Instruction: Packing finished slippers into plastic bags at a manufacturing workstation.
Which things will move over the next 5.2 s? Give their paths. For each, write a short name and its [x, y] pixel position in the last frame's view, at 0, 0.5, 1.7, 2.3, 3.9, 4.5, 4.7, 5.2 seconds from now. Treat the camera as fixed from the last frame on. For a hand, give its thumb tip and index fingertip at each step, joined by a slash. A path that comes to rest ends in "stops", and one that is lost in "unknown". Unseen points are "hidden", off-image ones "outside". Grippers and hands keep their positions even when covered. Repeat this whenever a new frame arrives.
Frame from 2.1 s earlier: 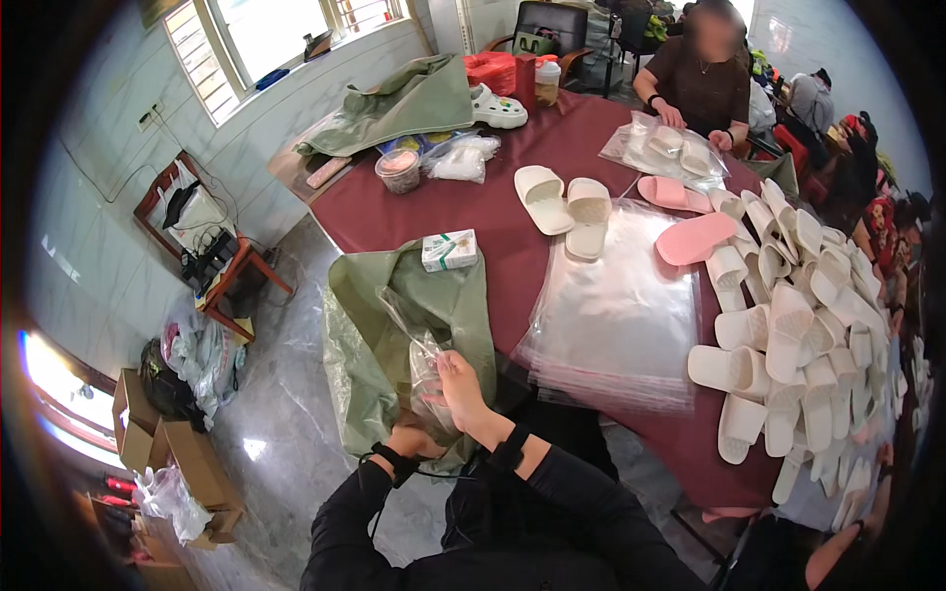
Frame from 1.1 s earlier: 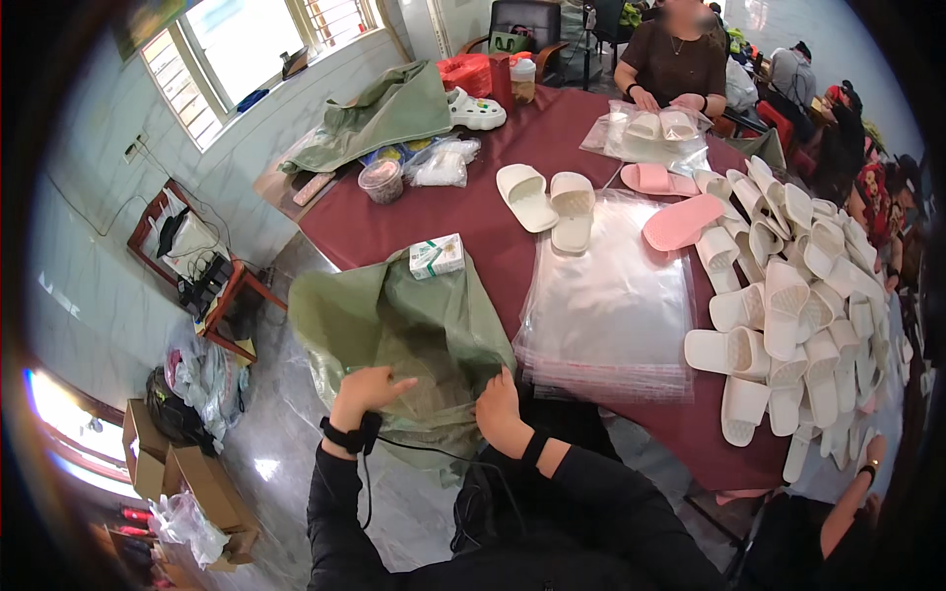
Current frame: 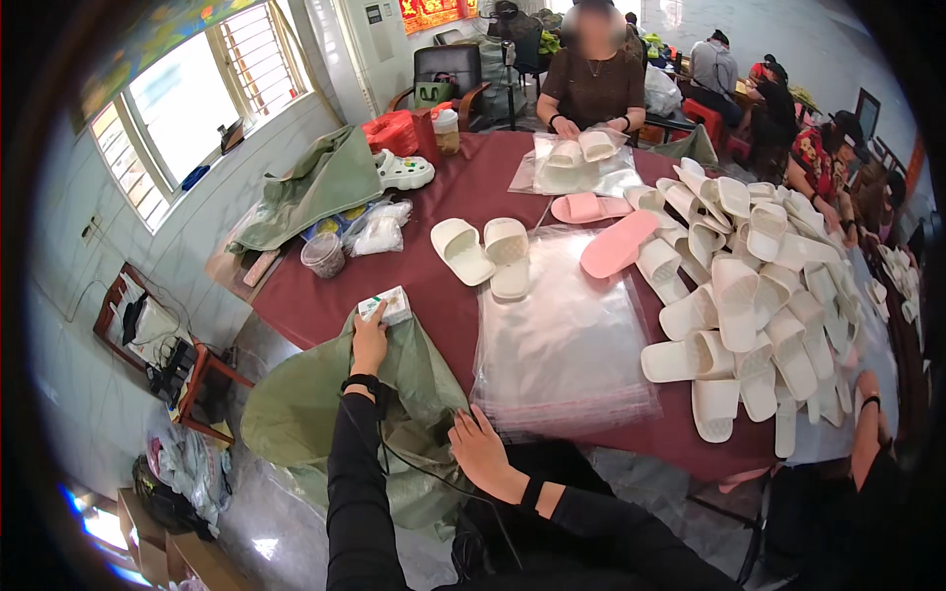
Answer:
green woven sack: [358, 421] [433, 384] stops
white slipper: [735, 303] [735, 303] [726, 295] [726, 293] [785, 216] [725, 235] [682, 266] [569, 347]
left hand: [383, 327]/[382, 300] [444, 397]/[443, 374] [457, 502]/[458, 498] [475, 482]/[478, 481] [443, 507]/[452, 509] [539, 413]/[547, 398] [555, 404]/[562, 387] [561, 409]/[563, 386]
right hand: [456, 446]/[456, 432] [513, 422]/[521, 392] [698, 341]/[727, 315] [700, 337]/[725, 311] [803, 258]/[792, 247] [762, 300]/[735, 282] [718, 313]/[696, 299] [573, 403]/[572, 368]

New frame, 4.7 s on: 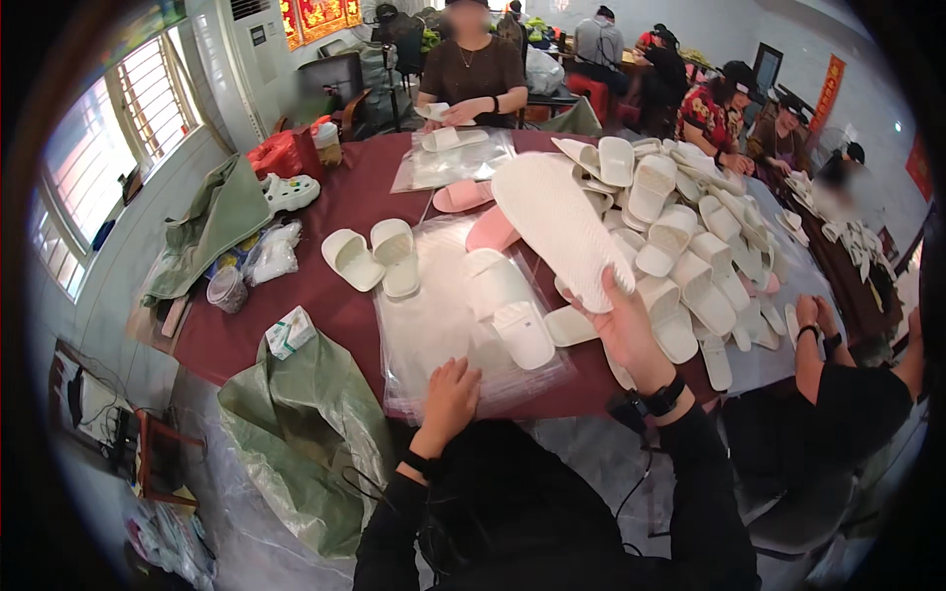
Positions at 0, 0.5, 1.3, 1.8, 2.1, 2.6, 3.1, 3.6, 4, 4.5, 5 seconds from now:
white slipper: [562, 229] [469, 329] [465, 335] [452, 334] [472, 420] [467, 452] [472, 455] [470, 458] [481, 453] [467, 396] [456, 372]
white slipper: [508, 307] [508, 307] [545, 306] [589, 299] [641, 376] [608, 406] [620, 404] [597, 399] [583, 396] [589, 363] [557, 341]
clear plastic bag: [451, 325] [451, 325] [451, 325] [451, 325] [451, 325] [451, 325] [478, 316] [481, 317] [482, 320] [476, 325] [474, 323]
left hand: [473, 387]/[476, 370] [481, 391]/[477, 368] [472, 397]/[470, 379] [469, 396]/[468, 378] [468, 394]/[468, 377] [460, 396]/[461, 381] [444, 386]/[448, 372] [427, 356]/[425, 349] [425, 357]/[426, 345] [435, 365]/[438, 349] [436, 373]/[440, 353]
right hand: [609, 268]/[587, 259] [490, 383]/[479, 350] [468, 323]/[478, 311] [466, 339]/[468, 315] [489, 428]/[484, 392] [485, 457]/[470, 425] [487, 460]/[475, 423] [483, 457]/[468, 427] [486, 443]/[479, 429] [469, 387]/[474, 380] [448, 356]/[454, 350]

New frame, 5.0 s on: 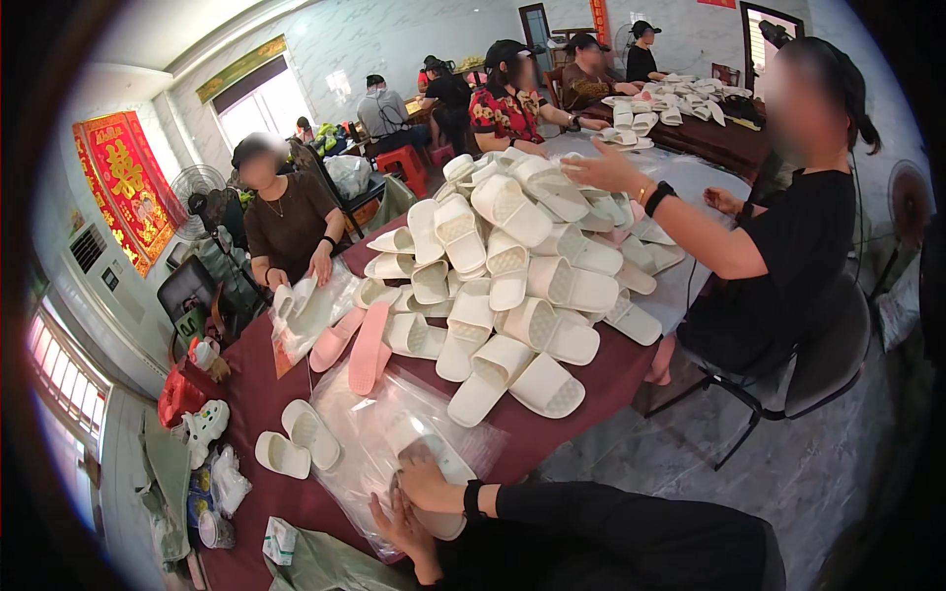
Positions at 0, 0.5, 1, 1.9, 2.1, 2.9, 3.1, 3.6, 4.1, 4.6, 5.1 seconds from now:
white slipper: [421, 495] [407, 494] [399, 488] [401, 479] [403, 483] [413, 490] [414, 491] [415, 490] [416, 490] [417, 490] [402, 473]
white slipper: [435, 451] [419, 450] [416, 444] [410, 443] [416, 449] [420, 438] [420, 440] [426, 431] stops
clear plastic bag: [396, 455] [393, 456] [367, 451] [356, 459] [361, 460] [362, 461] [363, 461] [363, 458] [360, 459] [370, 456] [361, 456]
left hand: [404, 508]/[394, 492] [395, 520]/[371, 507] [396, 517]/[386, 504] [399, 512]/[387, 506] [391, 515]/[392, 512] [407, 511]/[388, 503] [406, 511]/[388, 503] [404, 511]/[389, 503] [404, 508]/[391, 502] stops
right hand: [404, 488]/[407, 479] [423, 518]/[403, 487] [457, 531]/[414, 508] [454, 484]/[432, 455] [460, 486]/[439, 461] [454, 480]/[452, 454] [458, 481]/[455, 457] [470, 465]/[461, 451] [472, 478]/[464, 464] [458, 529]/[436, 498] [443, 513]/[429, 486]

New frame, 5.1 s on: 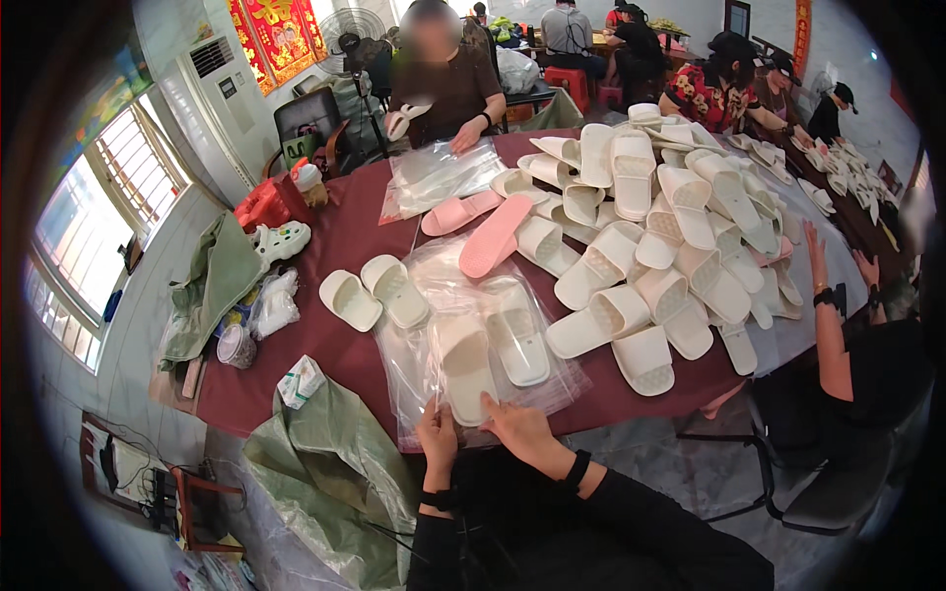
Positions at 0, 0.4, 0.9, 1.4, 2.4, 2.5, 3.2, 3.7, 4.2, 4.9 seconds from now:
white slipper: [467, 369] [463, 357] [462, 341] [422, 338] [277, 484] [285, 506] hidden hidden hidden hidden
white slipper: [516, 331] [516, 331] [509, 323] [489, 316] hidden hidden hidden hidden hidden hidden
clear plastic bag: [476, 340] [478, 338] [477, 340] [460, 356] [293, 496] [294, 512] hidden hidden hidden hidden
left hand: [446, 405]/[444, 395] [448, 408]/[444, 396] [438, 387]/[435, 385] [381, 360]/[379, 371] [203, 471]/[207, 475] [210, 476]/[215, 482] [301, 464]/[303, 468] [362, 443]/[328, 422] [489, 398]/[475, 374] [485, 402]/[475, 378]
right hand: [483, 427]/[486, 395] [475, 408]/[485, 381] [509, 405]/[507, 365] [553, 333]/[554, 324] [479, 505]/[454, 485] [488, 504]/[466, 485] [498, 498]/[484, 478] [500, 437]/[496, 410] [497, 409]/[498, 378] [494, 409]/[496, 381]

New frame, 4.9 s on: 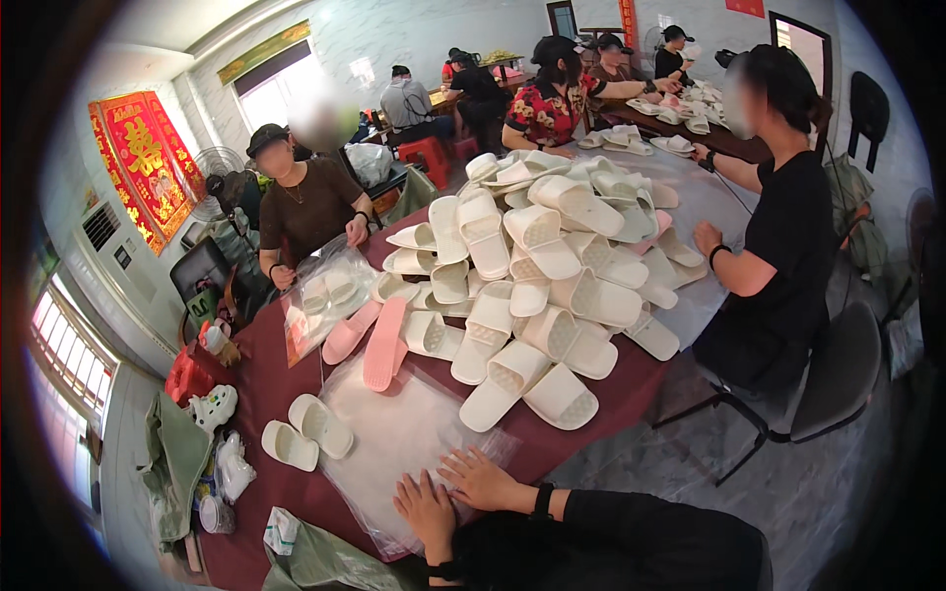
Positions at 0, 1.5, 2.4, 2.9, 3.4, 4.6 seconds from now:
white slipper: [542, 242] [542, 242] [542, 242] [542, 242] [542, 242] [514, 292]
white slipper: [576, 205] [576, 205] [576, 205] [576, 205] [576, 205] [547, 243]
right hand: [451, 493]/[441, 469] [451, 496]/[441, 472] [459, 495]/[445, 474] [502, 460]/[491, 436] [550, 284]/[562, 251] [538, 282]/[538, 270]

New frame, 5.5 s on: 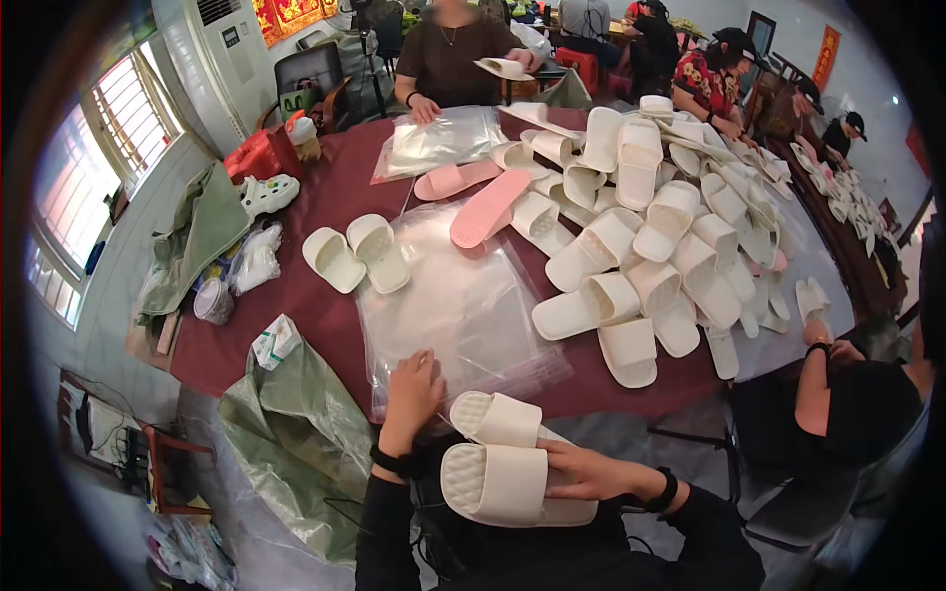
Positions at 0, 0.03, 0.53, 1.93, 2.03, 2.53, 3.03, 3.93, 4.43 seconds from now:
white slipper: [510, 486] [510, 484] [483, 438] [457, 351] [454, 343] [445, 340] [445, 358] [451, 365] [453, 365]
white slipper: [510, 426] [510, 424] [513, 387] [509, 340] [505, 336] [497, 334] [502, 342] [496, 325] [496, 324]
left hand: [438, 383]/[432, 354] [435, 381]/[432, 351] [417, 364]/[416, 348] [433, 382]/[414, 359] [431, 382]/[418, 358] [424, 388]/[422, 365] [418, 379]/[416, 365] [425, 382]/[421, 371] [429, 381]/[422, 370]
right hand: [546, 496]/[521, 458] [545, 494]/[520, 456] [497, 443]/[497, 423] [453, 355]/[465, 343] [451, 352]/[463, 339] [443, 350]/[451, 330] [486, 393]/[487, 354] [499, 377]/[505, 353] [488, 403]/[487, 365]

